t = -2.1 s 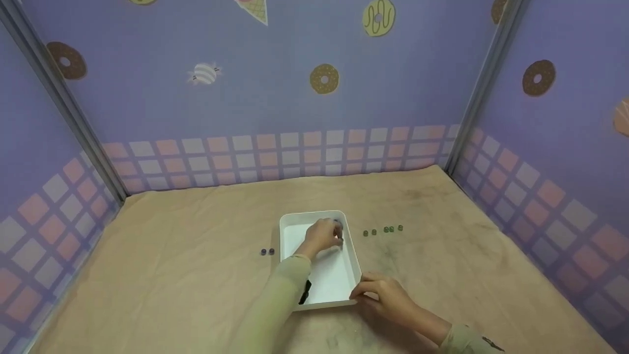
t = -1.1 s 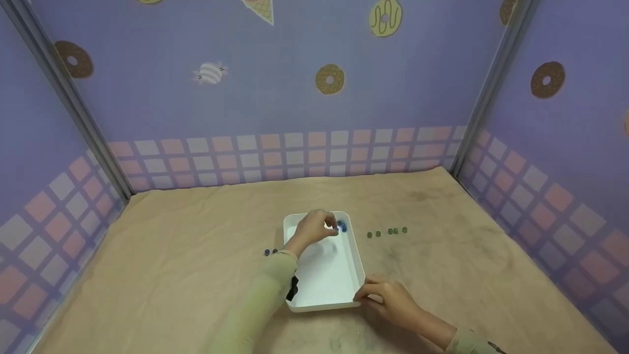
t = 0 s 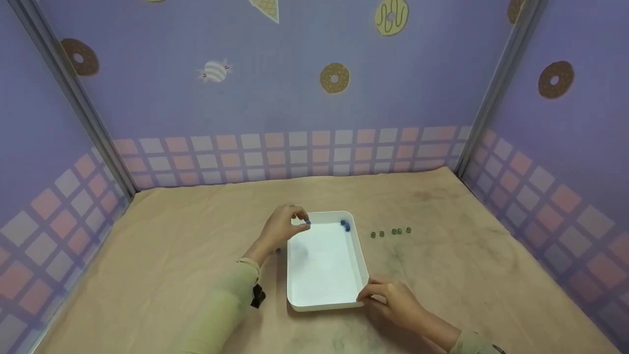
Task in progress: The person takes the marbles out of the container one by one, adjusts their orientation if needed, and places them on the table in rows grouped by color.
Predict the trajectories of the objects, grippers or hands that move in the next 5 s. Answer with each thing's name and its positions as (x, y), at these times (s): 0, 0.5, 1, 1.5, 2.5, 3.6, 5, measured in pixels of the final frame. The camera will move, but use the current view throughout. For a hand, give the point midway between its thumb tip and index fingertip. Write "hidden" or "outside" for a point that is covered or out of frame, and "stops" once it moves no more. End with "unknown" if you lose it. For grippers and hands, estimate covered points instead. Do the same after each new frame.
blue glass marble: (308, 222) (276, 228) (264, 240) (262, 246) (260, 251) stops
left hand: (306, 221) (275, 226) (263, 239) (260, 244) stops

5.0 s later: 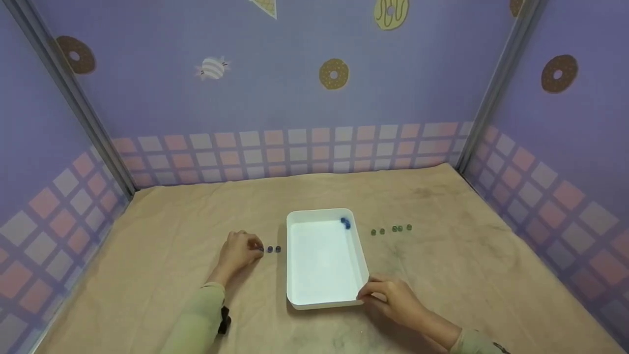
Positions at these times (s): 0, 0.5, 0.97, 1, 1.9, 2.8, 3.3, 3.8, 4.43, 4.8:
left hand: (259, 245) (259, 244) (258, 241) (258, 240) (269, 223) (279, 212) (310, 203) (327, 206) (343, 218) (344, 223)

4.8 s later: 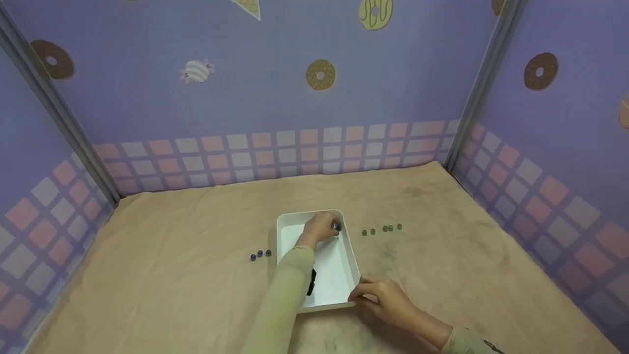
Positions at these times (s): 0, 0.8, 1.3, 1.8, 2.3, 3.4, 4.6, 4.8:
blue glass marble: (338, 227) (338, 229) (335, 221) (312, 210) (297, 212) (248, 240) (242, 258) (243, 258)
left hand: (335, 225) (336, 228) (334, 219) (310, 208) (294, 210) (247, 237) (240, 255) (240, 254)

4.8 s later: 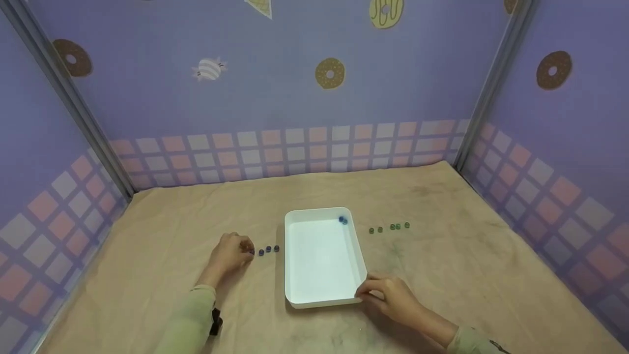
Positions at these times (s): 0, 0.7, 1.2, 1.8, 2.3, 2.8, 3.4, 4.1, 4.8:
left hand: (249, 249) (248, 250) (249, 244) (251, 226) (274, 208) (310, 199) (331, 207) (340, 215) (342, 223)

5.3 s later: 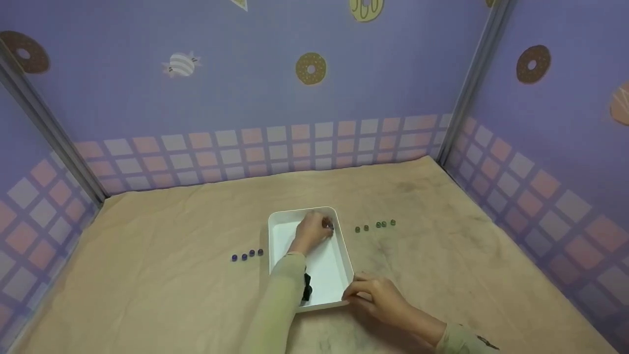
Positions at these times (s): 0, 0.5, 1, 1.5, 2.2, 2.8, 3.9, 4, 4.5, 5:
blue glass marble: (330, 226) (327, 221) (312, 214) (290, 213) (253, 223) (225, 247) (225, 258) stops
left hand: (328, 224) (325, 219) (310, 212) (288, 211) (252, 221) (223, 242) (223, 255) stops

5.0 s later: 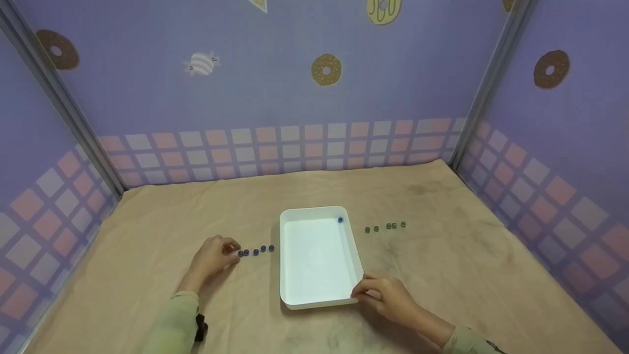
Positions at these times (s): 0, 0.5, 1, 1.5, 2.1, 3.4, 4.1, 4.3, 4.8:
left hand: (236, 249) (233, 246) (229, 233) (236, 220) (263, 205) (320, 206) (338, 218) stops

